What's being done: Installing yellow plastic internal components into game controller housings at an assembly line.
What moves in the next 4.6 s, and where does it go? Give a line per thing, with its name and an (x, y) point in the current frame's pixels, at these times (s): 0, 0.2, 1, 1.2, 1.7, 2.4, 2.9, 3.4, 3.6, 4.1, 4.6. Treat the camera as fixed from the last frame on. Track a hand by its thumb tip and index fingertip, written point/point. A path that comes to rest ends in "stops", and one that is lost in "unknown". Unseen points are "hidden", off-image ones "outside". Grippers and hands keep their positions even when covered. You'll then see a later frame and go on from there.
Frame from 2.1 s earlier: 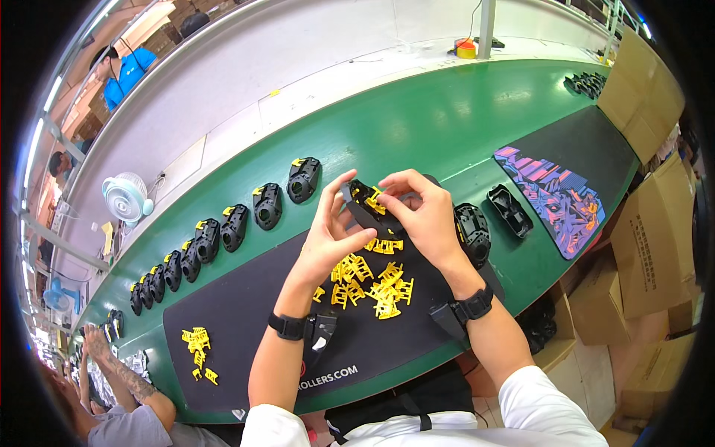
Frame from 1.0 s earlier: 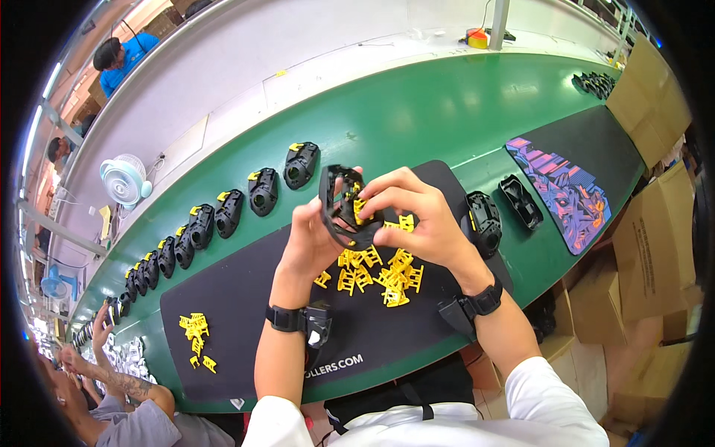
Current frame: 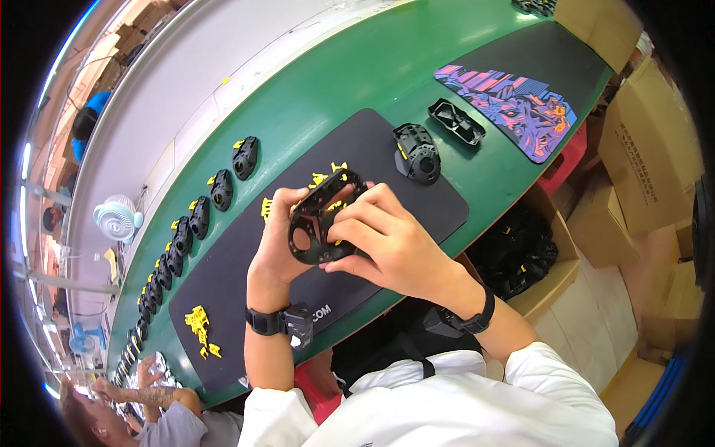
black controller housing: (325, 217) (298, 151) hidden hidden hidden hidden hidden hidden hidden (236, 257) (236, 257)
cardboard box of yellow parts: hidden hidden hidden (285, 322) (292, 247) (324, 356) (334, 353) stops
white packing sheet: hidden hidden hidden hidden hidden (318, 334) (318, 334) (323, 351) (339, 334) (323, 364) outside
left hand: (298, 202)/(337, 184) (290, 137)/(297, 132) (297, 421)/(300, 405) (334, 432)/(338, 426) (345, 438)/(349, 437) (308, 418)/(309, 408) (348, 336)/(347, 333) (368, 352)/(368, 349) (354, 348)/(354, 344) (342, 404)/(340, 396) (353, 415)/(335, 408)
right hand: (337, 266)/(336, 235) (372, 267)/(369, 220) (386, 326)/(379, 328) (347, 324)/(341, 318) (308, 231)/(290, 212) (395, 365)/(391, 347) (362, 325)/(361, 317) (368, 307)/(365, 303) (367, 287)/(364, 281) (352, 307)/(345, 301) (362, 440)/(346, 439)

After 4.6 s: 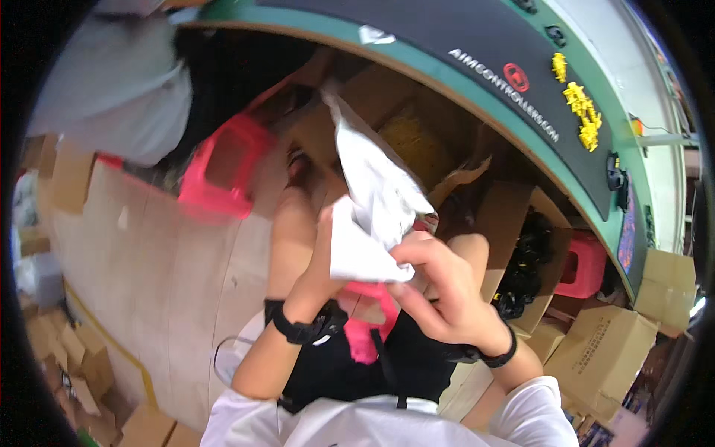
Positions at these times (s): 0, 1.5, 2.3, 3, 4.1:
handful of yellow plastic parts: hidden hidden hidden (381, 220) (384, 241)
left hand: (383, 237)/(372, 203) (288, 284)/(296, 268) (336, 236)/(329, 232) (358, 205)/(364, 178) (377, 241)/(366, 217)
right hand: (401, 287)/(394, 261) (415, 314)/(394, 298) (374, 232)/(382, 214) (389, 215)/(409, 197) (382, 238)/(397, 225)

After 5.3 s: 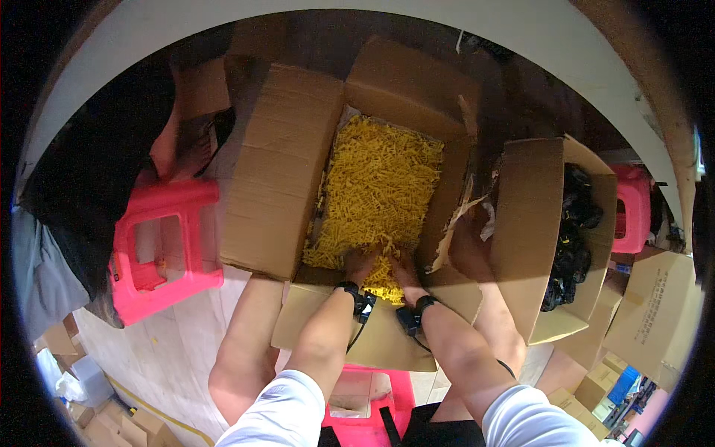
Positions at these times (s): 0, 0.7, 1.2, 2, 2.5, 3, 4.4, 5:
cardboard box of yellow parts: (378, 201) (378, 201) (378, 201) (378, 201) (378, 201) (378, 201) (411, 195) (370, 187)
handful of yellow plastic parts: (381, 272) (386, 232) (394, 278) hidden hidden hidden hidden hidden
left hand: (380, 246)/(371, 244) (367, 214)/(359, 220) (341, 256)/(363, 234) unknown
right hand: (385, 252)/(393, 242) (392, 226)/(400, 214) (392, 288)/(414, 249) unknown

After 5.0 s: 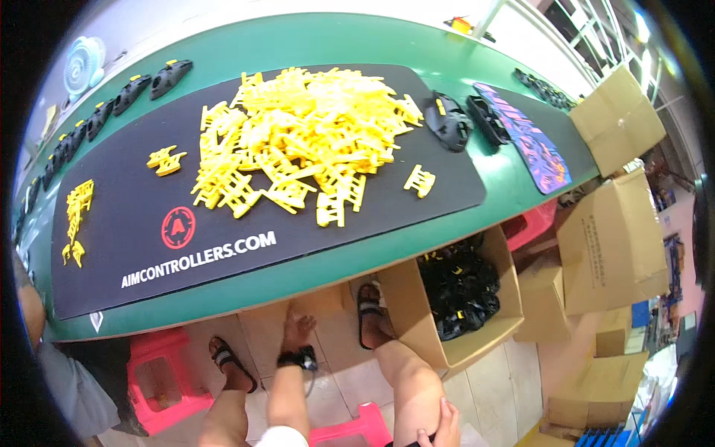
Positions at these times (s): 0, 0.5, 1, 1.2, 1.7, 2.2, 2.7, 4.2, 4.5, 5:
handful of yellow plastic parts: (311, 129) (311, 129) (311, 129) (311, 129) (311, 129) (311, 129) (328, 136) (323, 141) stops
small cluster of yellow plastic parts: (165, 160) (165, 160) (165, 160) (165, 160) (165, 160) (238, 164) (283, 138) hidden hidden hidden
yellow plastic ladder-shaped part: (420, 180) (420, 180) (420, 180) (420, 180) (420, 180) (435, 177) (420, 89) (471, 315) (473, 314) (498, 296)
black controller housing: hidden hidden hidden hidden hidden hidden hidden (492, 312) (479, 307) (342, 249)
left hand: (289, 307)/(299, 307) (352, 436)/(360, 435) (300, 279)/(310, 273) (301, 233)/(310, 226) (345, 382)/(342, 366) (222, 154)/(198, 111) (271, 94)/(269, 70) (349, 204)/(350, 210) (383, 251)/(378, 253) (267, 220)/(334, 187)
right hand: (424, 430)/(447, 399) (419, 431)/(443, 400) (415, 378)/(431, 339) (456, 374)/(459, 346) (451, 426)/(450, 426) (427, 189)/(435, 168) (407, 99)/(410, 91) (472, 324)/(481, 326) (497, 321)/(500, 322) (487, 339)/(455, 243)

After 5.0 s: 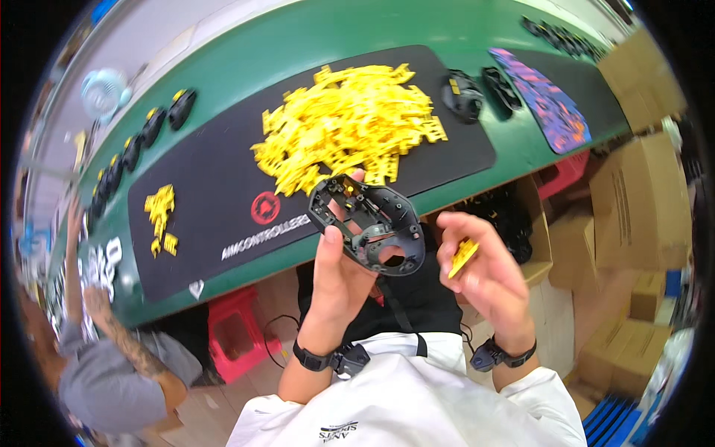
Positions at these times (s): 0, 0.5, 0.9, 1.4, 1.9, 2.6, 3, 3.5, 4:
yellow plastic ladder-shaped part: (463, 256) (347, 236) (299, 246) (313, 251) (310, 250) (320, 252) (317, 256) (315, 260) hidden
black controller housing: (368, 223) (299, 271) (276, 273) (306, 265) (305, 261) (309, 261) (317, 297) (278, 264) (174, 109)
left hand: (318, 217)/(357, 175) (286, 276)/(303, 216) (280, 283)/(273, 221) (334, 291)/(294, 221) (340, 291)/(295, 213) (260, 240)/(309, 203) (286, 264)/(334, 253) (255, 242)/(313, 205) (193, 95)/(173, 92)
right hand: (463, 281)/(444, 215) (366, 233)/(363, 220) (327, 247)/(324, 231) (335, 247)/(329, 234) (338, 246)/(325, 234) (335, 261)/(339, 245) (353, 335)/(340, 310) (419, 318)/(420, 286) (516, 257)/(523, 253)

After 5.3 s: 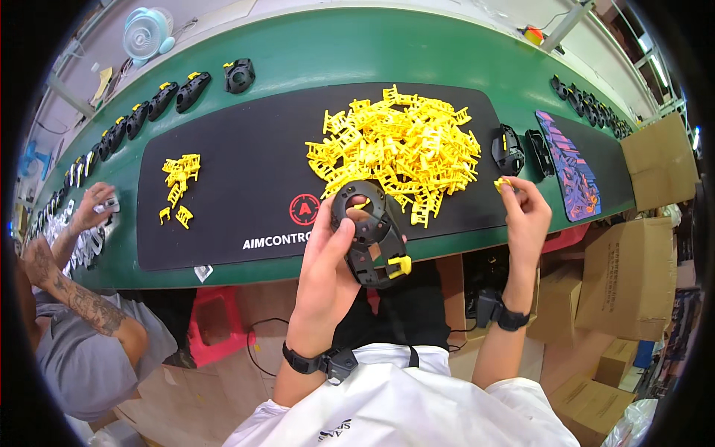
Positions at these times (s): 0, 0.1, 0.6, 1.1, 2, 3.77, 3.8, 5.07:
black controller housing: (370, 234) (371, 227) (406, 276) (389, 235) (408, 255) (356, 306) (356, 307) (249, 73)
yellow plastic ladder-shaped part: (502, 183) (512, 201) (426, 251) (406, 240) (415, 240) hidden hidden hidden
left hand: (345, 223)/(355, 198) (359, 241)/(354, 210) (398, 301)/(419, 300) (380, 245)/(359, 183) (429, 303)/(375, 199) (321, 277)/(372, 265) (320, 277)/(370, 262) (242, 58)/(227, 41)
right hand: (502, 187)/(504, 182) (514, 200)/(509, 192) (430, 263)/(426, 237) (405, 252)/(407, 226) (429, 245)/(435, 234) (368, 358)/(379, 328) (367, 360)/(378, 330) (487, 301)/(486, 302)

